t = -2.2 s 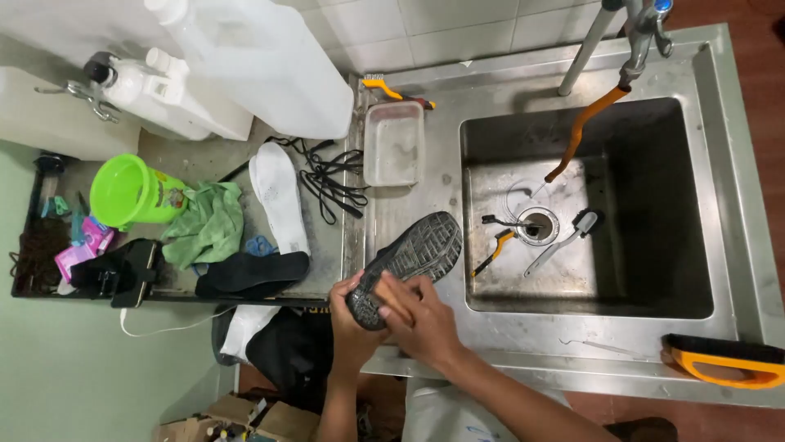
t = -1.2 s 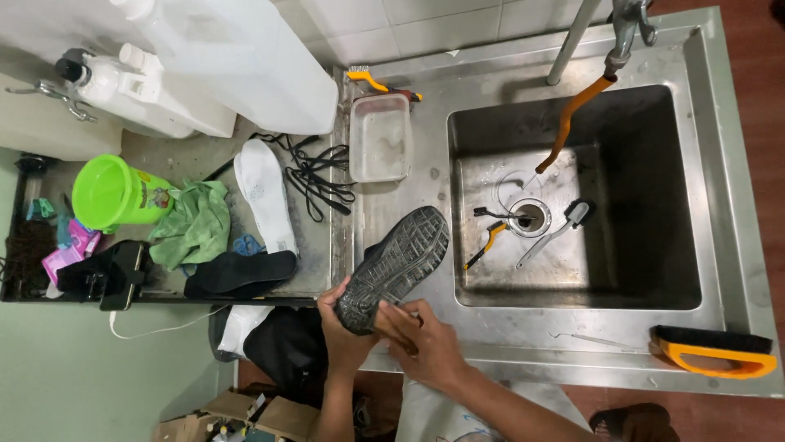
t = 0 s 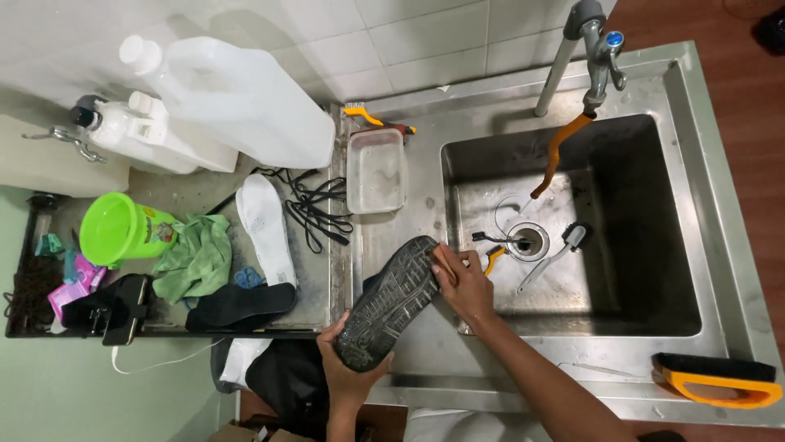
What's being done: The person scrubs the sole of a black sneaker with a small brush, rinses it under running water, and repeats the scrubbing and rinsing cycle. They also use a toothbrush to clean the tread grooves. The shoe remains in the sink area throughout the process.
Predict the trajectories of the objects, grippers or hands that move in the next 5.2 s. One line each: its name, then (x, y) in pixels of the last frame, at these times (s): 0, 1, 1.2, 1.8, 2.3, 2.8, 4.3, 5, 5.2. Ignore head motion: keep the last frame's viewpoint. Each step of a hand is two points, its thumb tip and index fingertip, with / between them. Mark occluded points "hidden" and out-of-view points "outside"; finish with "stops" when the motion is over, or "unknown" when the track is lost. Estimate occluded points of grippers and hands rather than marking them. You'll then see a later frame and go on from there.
black sneaker: (389, 303) (384, 301) (381, 298) (373, 290) stops
small wooden scrub brush: (445, 264) (443, 253) (439, 242) (437, 281) (442, 283) (435, 259) (415, 251) (376, 294) (383, 283)
left hand: (388, 354)/(344, 325) (383, 349)/(338, 319) (380, 347)/(338, 314) (371, 340)/(328, 300) (367, 339)/(329, 298) (362, 338)/(327, 299) (362, 337)/(325, 297) (365, 339)/(329, 301) (371, 342)/(328, 309)
right hand: (436, 268)/(442, 242) (435, 256)/(443, 231) (433, 245)/(441, 222) (430, 289)/(441, 261) (433, 290)/(445, 264) (425, 263)/(438, 238) (406, 260)/(412, 232) (370, 308)/(369, 273) (376, 295)/(377, 261)

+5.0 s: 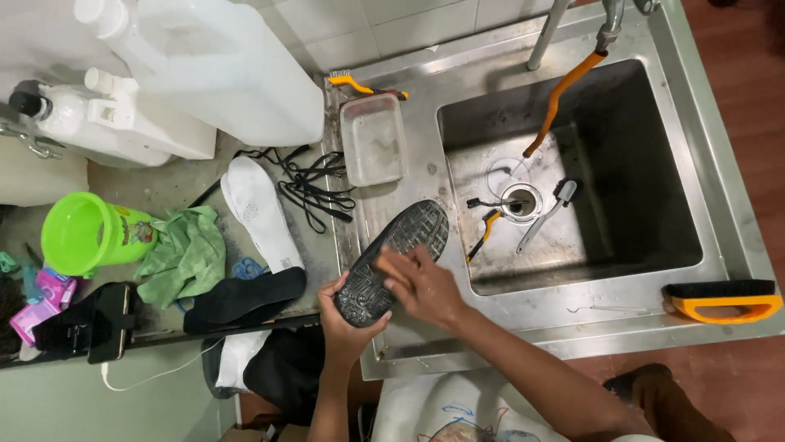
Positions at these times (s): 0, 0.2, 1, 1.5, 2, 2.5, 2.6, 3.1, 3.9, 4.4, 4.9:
black sneaker: (390, 259) (390, 262) (392, 261) (390, 262) (395, 262) (395, 264) (396, 263) (403, 258) (414, 258) (407, 256) (408, 257)
small wooden scrub brush: (392, 268) (398, 257) (390, 296) (402, 253) (413, 282) (423, 277) (424, 276) (390, 322) (379, 314) (388, 278) (394, 258)
left hand: (388, 315)/(344, 282) (393, 317)/(344, 290) (389, 311)/(342, 286) (397, 317)/(346, 291) (399, 317)/(348, 292) (401, 317)/(350, 293) (402, 316)/(351, 291) (392, 303)/(360, 284) (396, 298)/(367, 271) (389, 292)/(358, 280) (405, 314)/(360, 284)
right hand: (387, 283)/(382, 247) (392, 269)/(389, 234) (385, 310)/(384, 271) (397, 265)/(399, 233) (404, 294)/(403, 260) (412, 287)/(414, 254) (413, 285)/(417, 251) (384, 337)/(377, 302) (376, 330)/(367, 301) (381, 288)/(380, 251) (387, 267)/(388, 233)

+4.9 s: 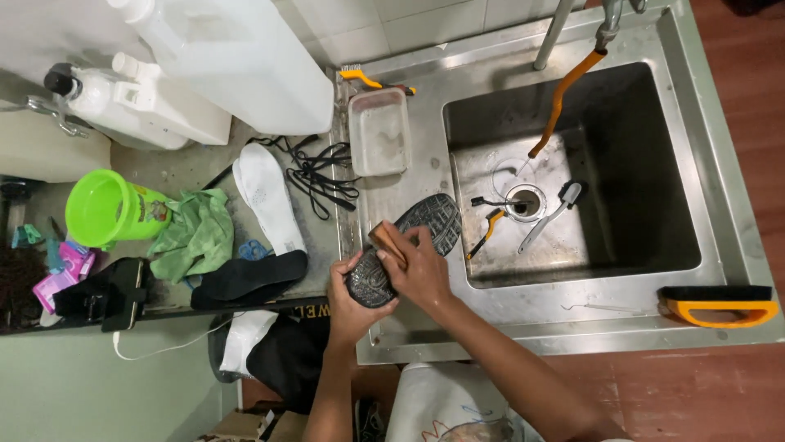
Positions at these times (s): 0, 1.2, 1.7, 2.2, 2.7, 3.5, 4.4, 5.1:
black sneaker: (405, 246) (414, 233) (514, 196) (505, 232) (508, 235) (498, 246) (505, 238) (507, 238)
small wooden scrub brush: (389, 243) (454, 225) (539, 252) (562, 228) stops
orange faucet hose: (559, 96) (559, 96) (559, 96) (567, 104) (561, 142) (584, 130) stops
left hand: (398, 301)/(356, 269) (417, 281)/(370, 247) (524, 229)/(481, 195) (514, 257)/(477, 228) (509, 265)/(482, 232) (512, 265)/(482, 235) (518, 262)/(480, 234) (512, 266)/(484, 235)
right hand: (383, 254)/(386, 221) (443, 238)/(438, 215) (542, 270)/(542, 255) (533, 143)/(549, 124) (536, 214)/(535, 216) (504, 221)/(504, 219) (522, 217)/(525, 214) (575, 209)/(572, 202)

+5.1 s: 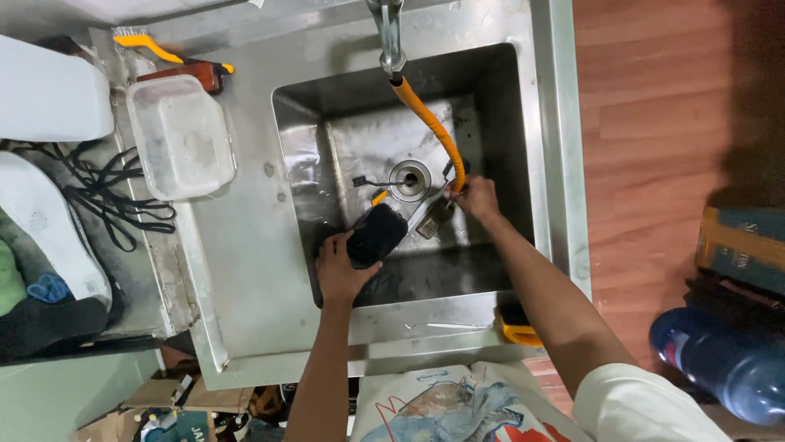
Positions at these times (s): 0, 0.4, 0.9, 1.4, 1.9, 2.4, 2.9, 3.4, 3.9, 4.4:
orange faucet hose: (438, 130) (428, 136) (418, 138) (436, 131) (423, 139) (413, 145) (415, 145) (419, 146) (424, 140) (426, 138)
right hand: (451, 196)/(448, 189) (441, 202)/(439, 195) (437, 200)/(436, 196) (445, 197)/(450, 194) (446, 203)/(448, 200) (434, 209)/(434, 203) (431, 208)/(430, 202) (436, 206)/(438, 202) (445, 199)/(445, 192) (453, 197)/(454, 190)

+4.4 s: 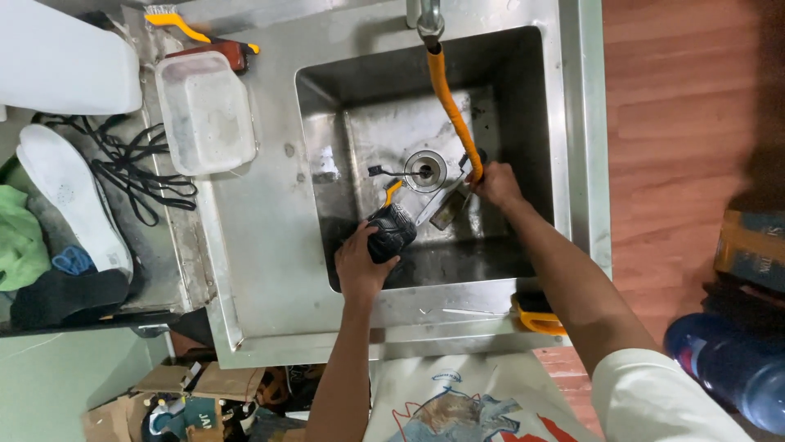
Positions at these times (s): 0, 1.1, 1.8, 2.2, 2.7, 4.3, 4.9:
black sneaker: (390, 233) (388, 233) (382, 228) (384, 222) (382, 225) (200, 318) (207, 305)
small wooden scrub brush: (449, 210) (449, 210) (449, 210) (447, 211) (441, 176) hidden (370, 234)
orange faucet hose: (454, 114) (440, 118) (450, 111) (418, 82) stops
left hand: (396, 260)/(375, 230) (396, 259)/(374, 230) (393, 256)/(369, 233) (395, 254)/(370, 232) (394, 254)/(371, 233) (217, 385)/(140, 365) (218, 358)/(161, 337)
right hand: (470, 187)/(471, 181) (456, 190)/(456, 184) (442, 172)/(456, 180) (467, 228)/(437, 213) (438, 189)/(445, 173) (450, 217)/(448, 189) (366, 233)/(393, 217)

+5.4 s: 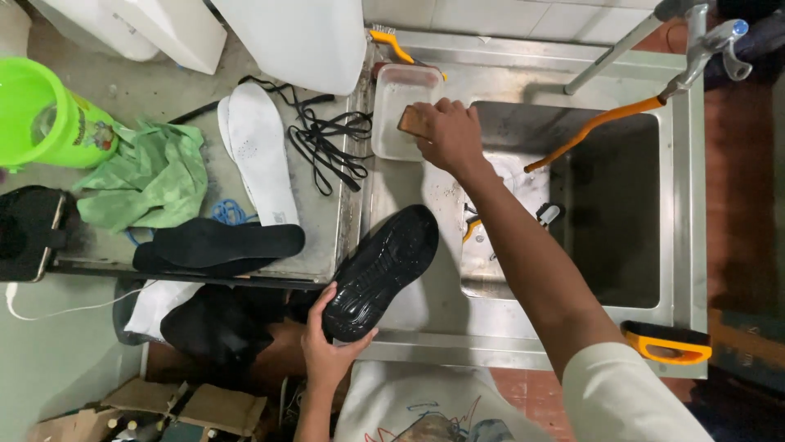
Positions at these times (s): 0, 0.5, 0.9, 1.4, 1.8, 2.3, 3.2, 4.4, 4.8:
black sneaker: (380, 273) (385, 263) (406, 254) (408, 252) (411, 245) (434, 239) (419, 252) (423, 256) (419, 247)
small wooden scrub brush: (415, 122) (439, 131) (417, 274) (437, 254) (418, 291) (402, 293) (426, 322) (429, 297) (418, 268)
left hand: (374, 329)/(334, 291) (384, 321)/(343, 274) (395, 312)/(361, 268) (400, 312)/(366, 266) (405, 311)/(369, 261) (418, 302)/(390, 259) (404, 301)/(376, 248) (413, 312)/(382, 259) (408, 315)/(376, 264)
right hand: (420, 140)/(418, 106) (438, 148)/(445, 119) (425, 279)/(428, 248) (427, 271)/(433, 245) (407, 310)/(407, 283) (390, 314)/(393, 289) (412, 334)/(406, 318) (411, 300)/(421, 268) (402, 282)/(412, 249)

